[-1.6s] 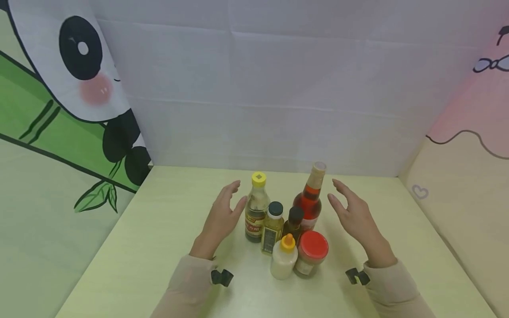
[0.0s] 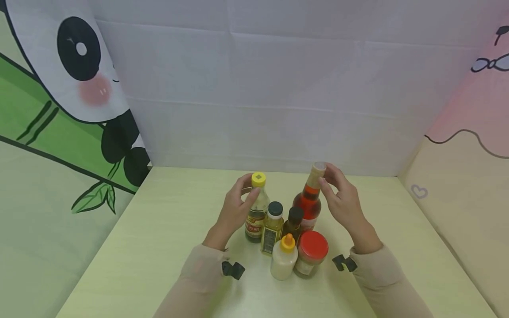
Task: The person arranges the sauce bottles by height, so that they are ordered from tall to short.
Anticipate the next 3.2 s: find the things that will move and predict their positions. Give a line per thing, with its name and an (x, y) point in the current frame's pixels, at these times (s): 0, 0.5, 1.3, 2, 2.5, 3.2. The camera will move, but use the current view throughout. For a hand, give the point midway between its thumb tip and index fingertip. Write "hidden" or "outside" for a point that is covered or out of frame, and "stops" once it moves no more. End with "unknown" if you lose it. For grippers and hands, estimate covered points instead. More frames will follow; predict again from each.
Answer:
tall red sauce bottle with gold cap: (309, 202) (308, 202) (308, 201) (304, 193) (298, 186) (287, 179)
right hand: (313, 172) (309, 170) (306, 169) (299, 160) (292, 153) (280, 145)

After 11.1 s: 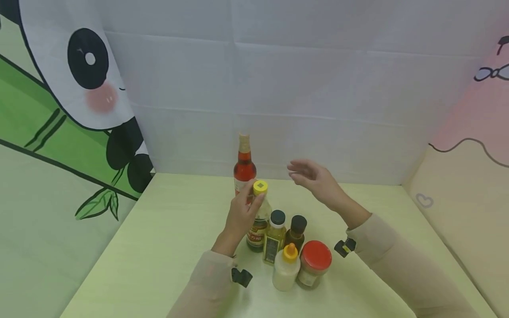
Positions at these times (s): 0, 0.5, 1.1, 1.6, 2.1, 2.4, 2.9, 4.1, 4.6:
yellow-capped vinegar bottle: (258, 220) (258, 220) (258, 220) (258, 220) (258, 220) (258, 220) (257, 225) (263, 209) (265, 198)
left hand: (256, 187) (258, 187) (260, 187) (254, 196) (254, 195) (254, 195) (255, 195) (261, 177) (262, 166)
right hand: (284, 170) (292, 186) (299, 197) (294, 217) (291, 226) (289, 230) stops

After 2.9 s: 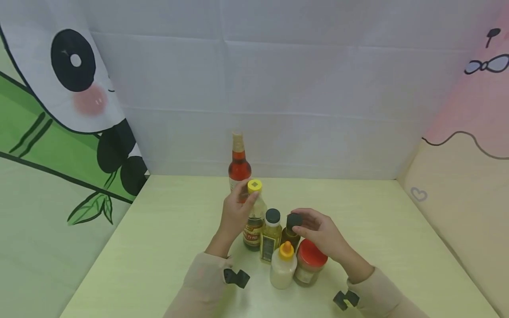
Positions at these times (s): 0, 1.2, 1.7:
yellow-capped vinegar bottle: (254, 218) (259, 202) (259, 191)
left hand: (249, 186) (254, 169) (254, 158)

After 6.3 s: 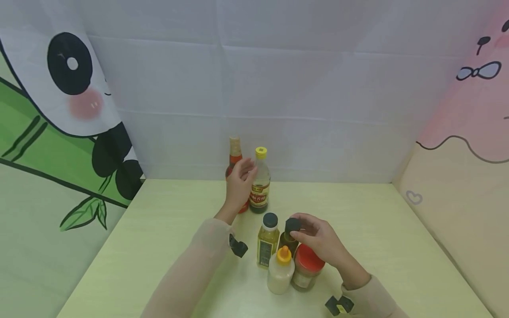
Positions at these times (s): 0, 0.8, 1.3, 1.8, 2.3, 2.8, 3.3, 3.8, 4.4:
left hand: (247, 163) (249, 175) (251, 185) (252, 194) (256, 205) (260, 212) (264, 218) stops

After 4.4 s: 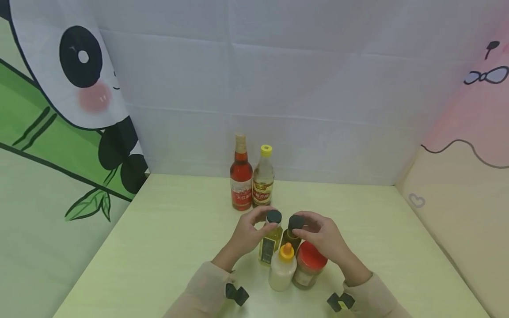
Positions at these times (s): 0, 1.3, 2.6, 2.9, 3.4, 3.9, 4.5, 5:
slim dark oil bottle with black cap: (291, 238) (294, 229) (291, 214) (290, 209) (290, 202) (290, 200) (292, 196) (294, 195)
right hand: (286, 223) (290, 209) (287, 189) (286, 186) (285, 179) (286, 176) (288, 174) (291, 172)

